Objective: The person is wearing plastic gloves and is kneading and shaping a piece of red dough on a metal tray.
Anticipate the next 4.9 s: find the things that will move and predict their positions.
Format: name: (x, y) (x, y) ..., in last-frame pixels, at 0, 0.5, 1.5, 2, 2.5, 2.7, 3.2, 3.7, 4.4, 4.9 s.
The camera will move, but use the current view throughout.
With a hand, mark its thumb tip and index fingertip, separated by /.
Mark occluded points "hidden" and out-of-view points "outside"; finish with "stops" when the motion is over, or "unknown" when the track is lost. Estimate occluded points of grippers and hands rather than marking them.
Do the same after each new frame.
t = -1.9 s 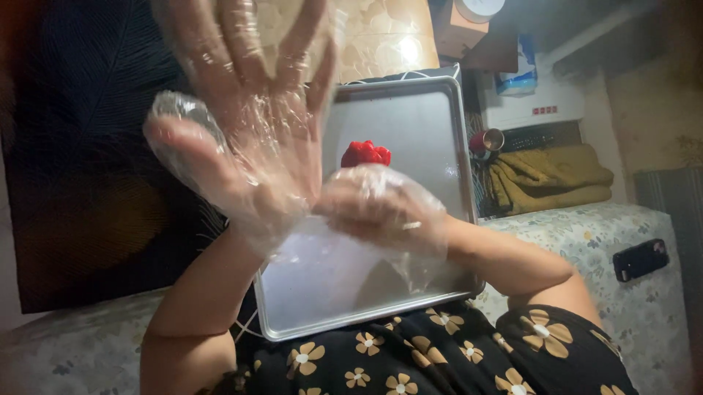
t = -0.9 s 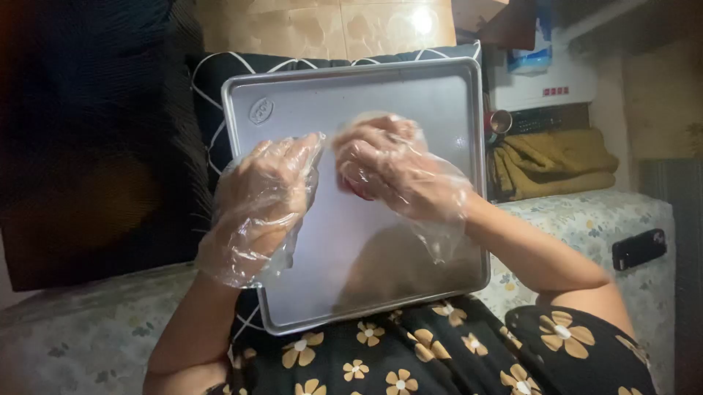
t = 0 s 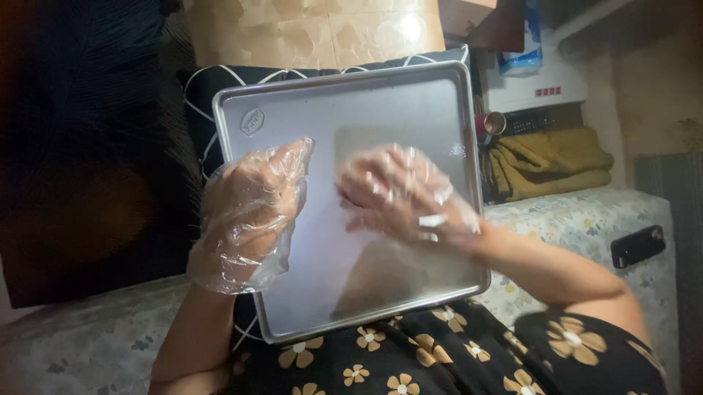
red dough: hidden hidden (362, 175) (350, 179) hidden hidden hidden (351, 194) (353, 193) (355, 185)
left hand: (294, 176)/(297, 164) (278, 184)/(293, 166) (291, 172)/(294, 163) (287, 171)/(280, 171) (288, 168)/(298, 156) (288, 171)/(295, 157) (291, 175)/(294, 157) (289, 178)/(287, 163) (284, 174)/(287, 166) (288, 162)/(281, 173)
right hand: (340, 220)/(343, 176) (309, 194)/(316, 173) (374, 179)/(364, 186) (322, 155)/(312, 150) (337, 218)/(340, 187) (322, 181)/(322, 177) (346, 191)/(326, 192) (361, 213)/(336, 186) (358, 186)/(328, 174) (321, 196)/(315, 192)

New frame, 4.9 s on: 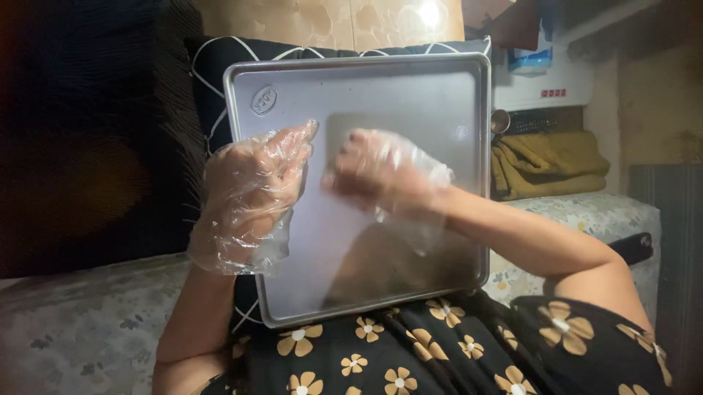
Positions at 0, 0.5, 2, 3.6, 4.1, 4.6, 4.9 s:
red dough: (377, 174) (379, 166) (376, 182) (380, 176) (371, 186) (364, 195) (365, 195)
left hand: (304, 145)/(296, 156) (351, 200)/(352, 142) (300, 196)/(319, 175) (320, 201)/(310, 194) (296, 180)/(311, 172) (338, 183)/(315, 183) (320, 198)/(317, 181)
right hand: (338, 183)/(332, 179) (479, 122)/(427, 77) (368, 184)/(328, 153) (363, 136)/(358, 164) (364, 203)/(344, 163) (349, 183)/(337, 161) (356, 219)/(337, 175)

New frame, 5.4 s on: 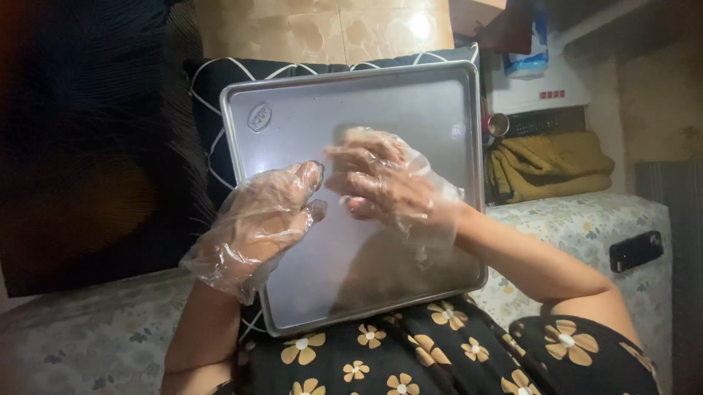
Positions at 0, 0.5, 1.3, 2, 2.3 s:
red dough: (360, 201) (365, 195) (372, 188) (369, 170) (369, 170)
left hand: (312, 207)/(315, 187) (329, 195)/(312, 192) (316, 205)/(309, 193) (245, 74)/(253, 54) (239, 71)/(251, 77)
right hand: (346, 215)/(334, 188) (350, 203)/(342, 192) (369, 178)/(365, 160) (455, 63)/(446, 48) (481, 84)/(467, 62)

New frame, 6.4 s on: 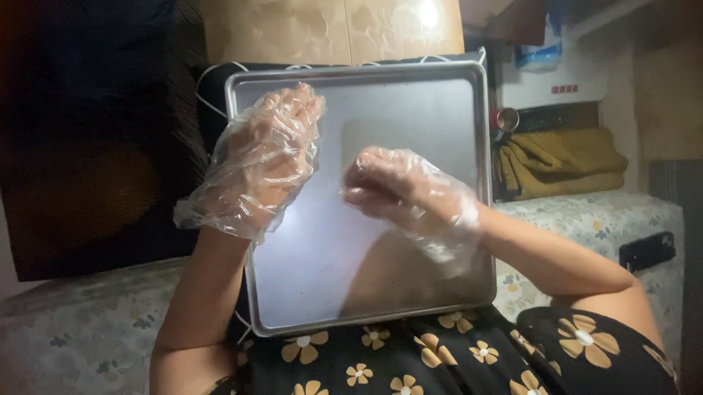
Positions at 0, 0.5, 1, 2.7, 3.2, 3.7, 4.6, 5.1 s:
red dough: (365, 191) (373, 185) (388, 190) (383, 172) (377, 171) (371, 169) (364, 179) (372, 166)
left hand: (280, 104)/(276, 111) (301, 157)/(325, 117) (398, 187)/(368, 183) (382, 154)/(368, 147) (306, 168)/(299, 161) (343, 203)/(353, 144) (261, 304)/(263, 312) (346, 175)/(342, 166)
right hand: (350, 194)/(349, 191) (412, 163)/(387, 143) (427, 170)/(393, 147) (414, 159)/(398, 148) (329, 168)/(340, 144) (386, 184)/(369, 138) (393, 184)/(379, 156) (391, 179)/(400, 162)

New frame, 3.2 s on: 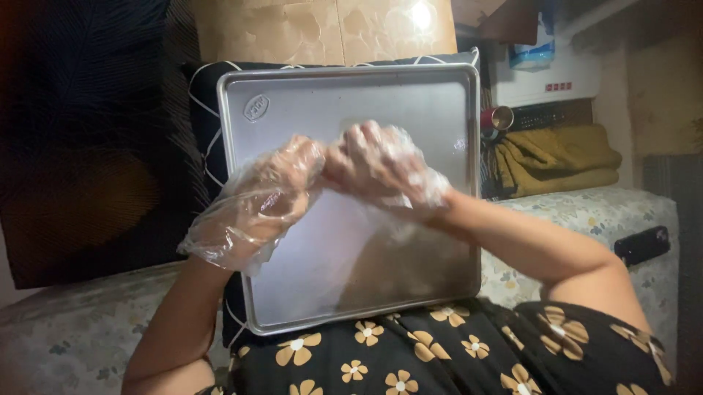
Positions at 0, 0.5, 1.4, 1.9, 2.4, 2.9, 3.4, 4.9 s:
red dough: (369, 178) (363, 177) (357, 187) (364, 174) (359, 192) (366, 200) (348, 185) hidden
left hand: (299, 178)/(292, 171) (337, 211)/(346, 153) (258, 315)/(260, 322) (339, 183)/(334, 175) (344, 222)/(338, 194) (364, 200)/(346, 195) (358, 186)/(341, 179) (303, 187)/(313, 132)
right hand: (322, 177)/(332, 153) (378, 192)/(361, 147) (385, 192)/(371, 164) (383, 186)/(392, 169) (409, 195)/(379, 185) (360, 185)/(349, 181) (400, 216)/(354, 172) (391, 252)/(350, 173)

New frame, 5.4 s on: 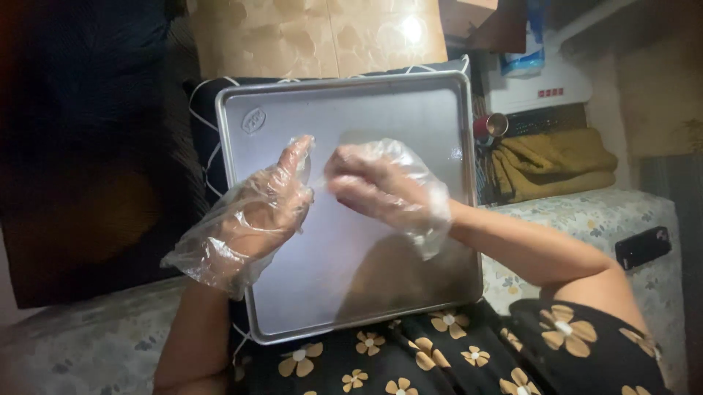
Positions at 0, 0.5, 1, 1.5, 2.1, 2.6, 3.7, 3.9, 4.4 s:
red dough: hidden hidden (337, 190) (349, 161) (366, 197) hidden (375, 184) (375, 184) (342, 212)
left hand: (310, 193)/(308, 141) (310, 189)/(311, 139) (303, 194)/(312, 144) (377, 223)/(385, 179) (392, 212)/(370, 192) (374, 192)/(382, 199) (365, 152)/(344, 49) (360, 175)/(361, 176) (309, 179)/(313, 162)
right hand: (330, 185)/(334, 190) (352, 215)/(347, 186) (353, 190)/(330, 183) (410, 133)/(387, 130) (390, 156)/(374, 138) (393, 152)/(374, 135) (347, 218)/(356, 225) (339, 271)/(320, 248) (320, 217)/(328, 205)

